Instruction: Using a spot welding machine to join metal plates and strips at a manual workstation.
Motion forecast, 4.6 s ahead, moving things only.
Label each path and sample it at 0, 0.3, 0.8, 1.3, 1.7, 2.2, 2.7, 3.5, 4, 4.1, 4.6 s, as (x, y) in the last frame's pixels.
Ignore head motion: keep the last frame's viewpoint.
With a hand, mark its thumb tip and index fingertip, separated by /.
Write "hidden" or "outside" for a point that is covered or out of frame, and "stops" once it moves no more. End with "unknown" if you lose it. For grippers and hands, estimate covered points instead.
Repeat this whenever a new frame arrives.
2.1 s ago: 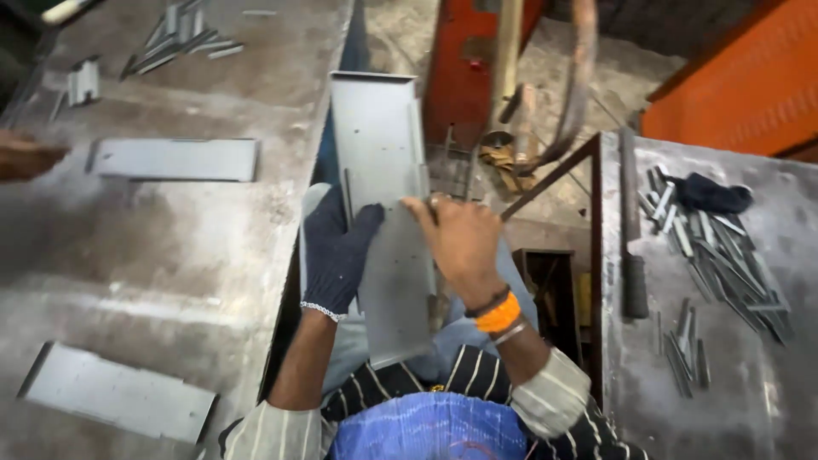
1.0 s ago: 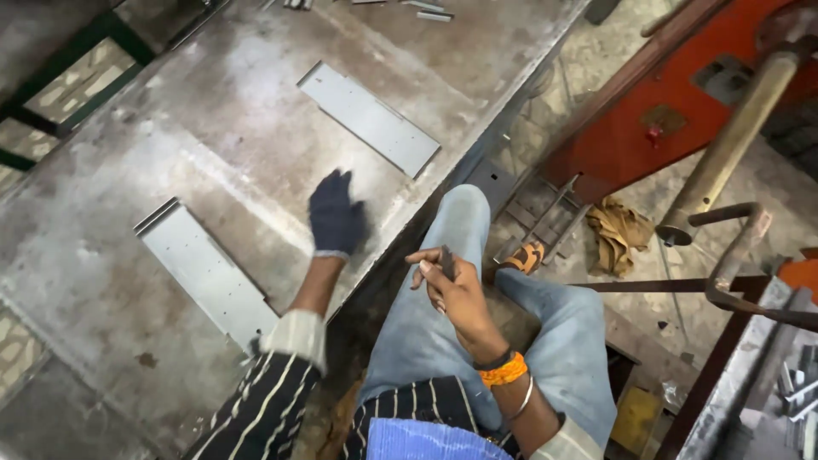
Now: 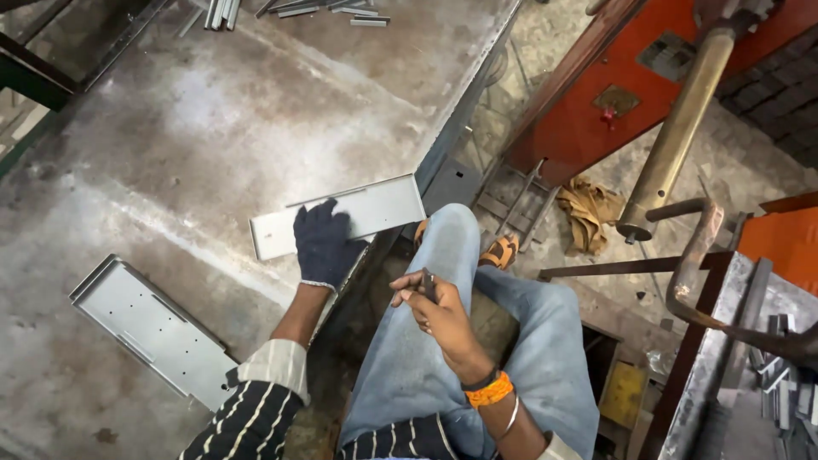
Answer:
grey flanged metal plate: (337, 217) (340, 230) (387, 248) (486, 303) (530, 313) (535, 293) (676, 410) outside (685, 416) (682, 412) (658, 393)
small dark metal gauge block: (427, 285) (429, 286) (496, 258) (528, 268) (555, 276) (591, 287) outside (664, 406) (612, 361) (594, 355) (578, 367)
narrow metal strip: hidden hidden hidden hidden hidden hidden hidden hidden (579, 356) (580, 347) (561, 333)
left hand: (363, 241)/(346, 222) (367, 246)/(333, 185) (383, 260)/(351, 187) (408, 287)/(392, 193) (427, 292)/(411, 197) (442, 273)/(410, 186) (550, 299)/(553, 292) (578, 330)/(578, 317) (554, 340)/(555, 324) (555, 341)/(555, 328) (550, 333)/(547, 324)
right hand: (406, 293)/(397, 286) (409, 294)/(401, 280) (487, 261)/(488, 236) (554, 254)/(556, 228) (534, 278)/(546, 239) (580, 291)/(591, 274) (689, 446)/outside (641, 399)/(660, 393) (616, 375)/(616, 359) (601, 365)/(605, 357) (571, 368)/(583, 369)

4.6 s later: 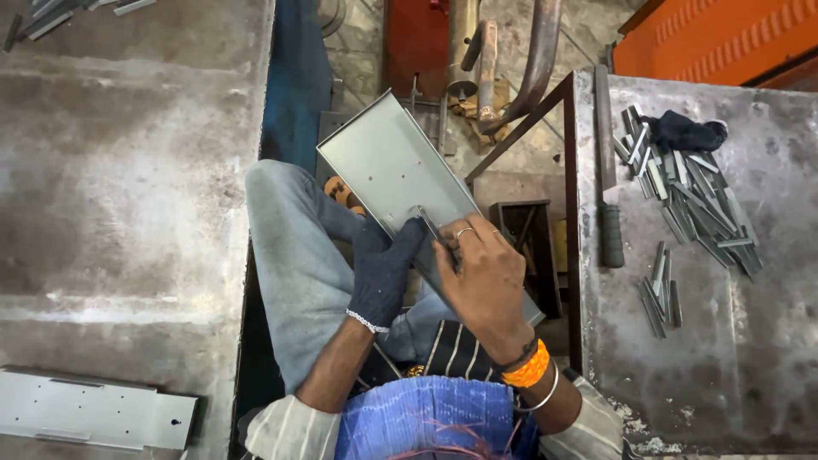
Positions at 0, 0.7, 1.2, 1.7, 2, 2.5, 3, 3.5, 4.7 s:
grey flanged metal plate: (423, 220) (421, 199) (464, 194) (469, 202) (468, 212) (471, 167) (464, 149) (462, 161) (53, 430)
small dark metal gauge block: (442, 241) (482, 202) (516, 197) (516, 191) (512, 198) (525, 190) (516, 177) (511, 200) (223, 326)
narrow metal strip: (423, 220) (462, 171) (504, 156) (508, 163) (505, 172) (514, 157) (505, 150) (504, 161) hidden
left hand: (417, 225)/(417, 219) (412, 200)/(407, 168) (454, 189)/(446, 156) (454, 180)/(447, 151) (456, 185)/(447, 158) (460, 131)/(456, 102) (453, 115)/(452, 86) (449, 141)/(448, 113) (68, 417)/(19, 452)
right hand: (438, 245)/(446, 240) (468, 198)/(482, 199) (507, 185)/(520, 151) (503, 179)/(513, 157) (496, 191)/(516, 172) (511, 183)/(523, 142) (502, 182)/(516, 179) (497, 202)/(507, 170) (198, 358)/(243, 337)

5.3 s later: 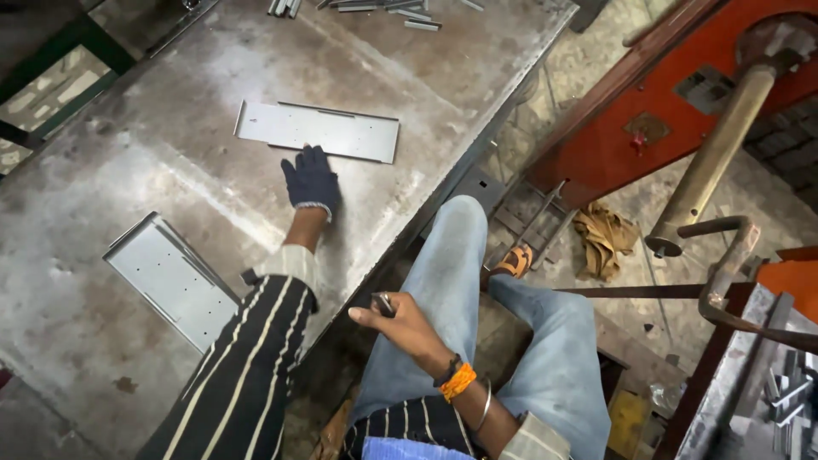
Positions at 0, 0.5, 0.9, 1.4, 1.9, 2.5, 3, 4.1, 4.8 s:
grey flanged metal plate: (317, 132) (346, 222) (354, 205) (435, 262) (582, 384) (567, 373) (567, 356) (575, 336) (578, 336)
small dark metal gauge block: (382, 304) (395, 288) (442, 275) (528, 283) (685, 455) hidden hidden (605, 353) (653, 363)
narrow metal strip: hidden hidden hidden hidden hidden outside outside (595, 352) (643, 343)
left hand: (334, 175)/(316, 146) (376, 238)/(328, 186) (378, 202)/(340, 172) (436, 214)/(452, 219) (601, 345)/(602, 350) (586, 340)/(589, 336) (584, 327)/(583, 316) (573, 338)/(576, 331) (569, 330)/(572, 324)
right hand: (353, 313)/(386, 324) (368, 295)/(397, 306) (413, 275)/(433, 293) (506, 273)/(513, 287) (674, 434)/(659, 449) outside outside (601, 348)/(610, 341) (646, 358)/(685, 352)

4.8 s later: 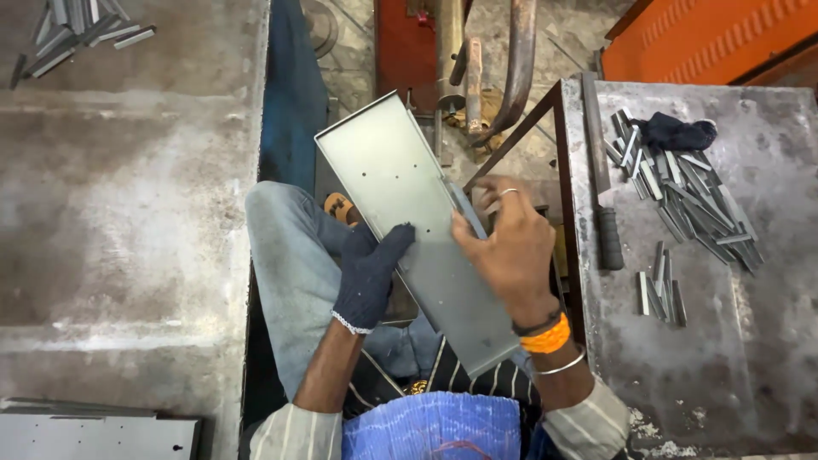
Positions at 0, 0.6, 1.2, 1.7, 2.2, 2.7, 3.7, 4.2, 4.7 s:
grey flanged metal plate: (418, 230) (438, 215) (453, 204) (455, 206) (451, 218) (452, 183) (448, 169) (398, 210) (216, 341)
small dark metal gauge block: (469, 213) (498, 217) (509, 187) (510, 188) (505, 189) (513, 199) (505, 203) (368, 259) (263, 303)
narrow metal strip: (452, 202) (482, 183) (495, 158) (496, 160) (494, 166) (499, 160) (496, 162) hidden hidden
left hand: (405, 231)/(412, 223) (435, 210)/(424, 178) (444, 186)/(431, 147) (446, 189)/(432, 150) (443, 191)/(431, 160) (442, 157)/(431, 114) (439, 138)/(433, 97) (383, 186)/(373, 152) (188, 338)/(162, 339)
right hand: (462, 212)/(485, 187) (484, 208)/(496, 191) (492, 181)/(505, 156) (492, 179)/(504, 155) (484, 189)/(498, 172) (496, 188)/(508, 161) (488, 199)/(501, 197) (428, 219)/(451, 195) (254, 317)/(288, 306)

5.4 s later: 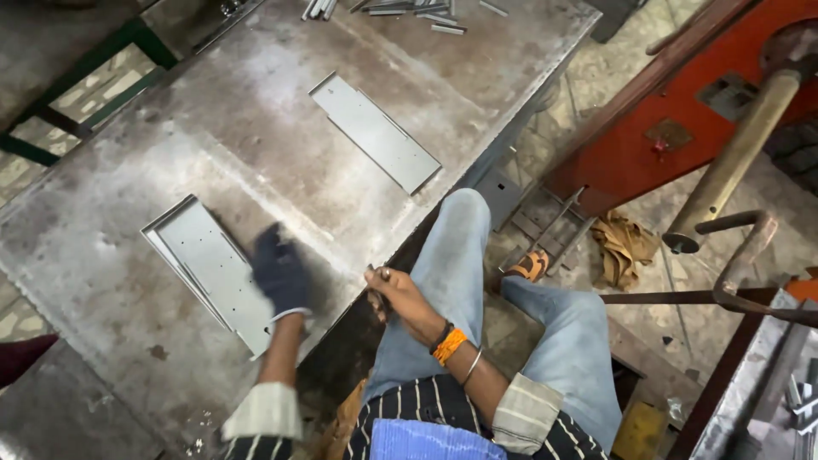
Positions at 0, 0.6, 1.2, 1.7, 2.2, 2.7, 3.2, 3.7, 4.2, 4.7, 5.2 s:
grey flanged metal plate: (376, 133) (390, 152) (382, 190) (405, 165) (523, 275) (628, 432) (663, 443) (659, 433) (656, 435) (664, 435) (662, 438)
small dark metal gauge block: (378, 287) (390, 284) (394, 275) (463, 236) (581, 259) (671, 432) hidden hidden hidden hidden hidden
bunch of narrow metal strips: outside outside outside outside outside outside outside outside outside (808, 418) outside
left hand: (284, 242)/(276, 225) (430, 202)/(433, 165) (409, 217)/(380, 160) (424, 184)/(387, 134) (532, 242)/(534, 235) (645, 391)/(650, 383) (666, 403)/(662, 392) (655, 398)/(649, 387) (652, 399)/(648, 388) (659, 397)/(655, 388) (659, 401)/(655, 390)
right hand: (367, 273)/(373, 291) (383, 258)/(382, 280) (389, 251)/(385, 271) (471, 202)/(459, 216) (574, 250)/(557, 248) (665, 420)/(646, 409) outside (782, 380)/outside (777, 386)/(815, 396) (758, 403)/(784, 408) (753, 405)/(807, 415)

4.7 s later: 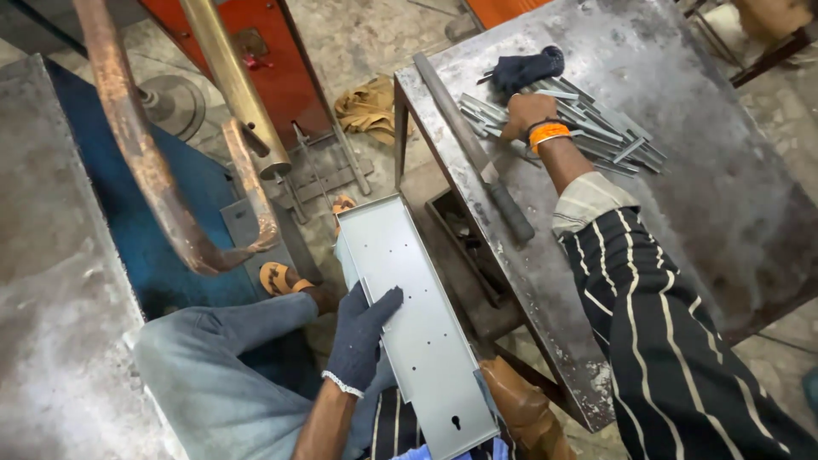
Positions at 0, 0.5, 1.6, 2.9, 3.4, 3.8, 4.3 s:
grey flanged metal plate: (415, 326) (416, 329) (415, 331) (432, 317) (435, 322) stops
bunch of narrow metal strips: (521, 120) (525, 125) (539, 143) (557, 186) (564, 189) stops
left hand: (397, 294)/(400, 278) (399, 297)/(402, 280) (399, 296)/(401, 283) (420, 289)/(419, 270) (421, 292)/(419, 273) (421, 293)/(419, 273) (410, 292)/(418, 272)
right hand: (506, 140)/(519, 120) (500, 152)/(523, 115) (509, 142)/(526, 120) (547, 215)/(565, 207) (587, 228)/(596, 229) (579, 228)/(587, 234) (456, 278)/(468, 272)

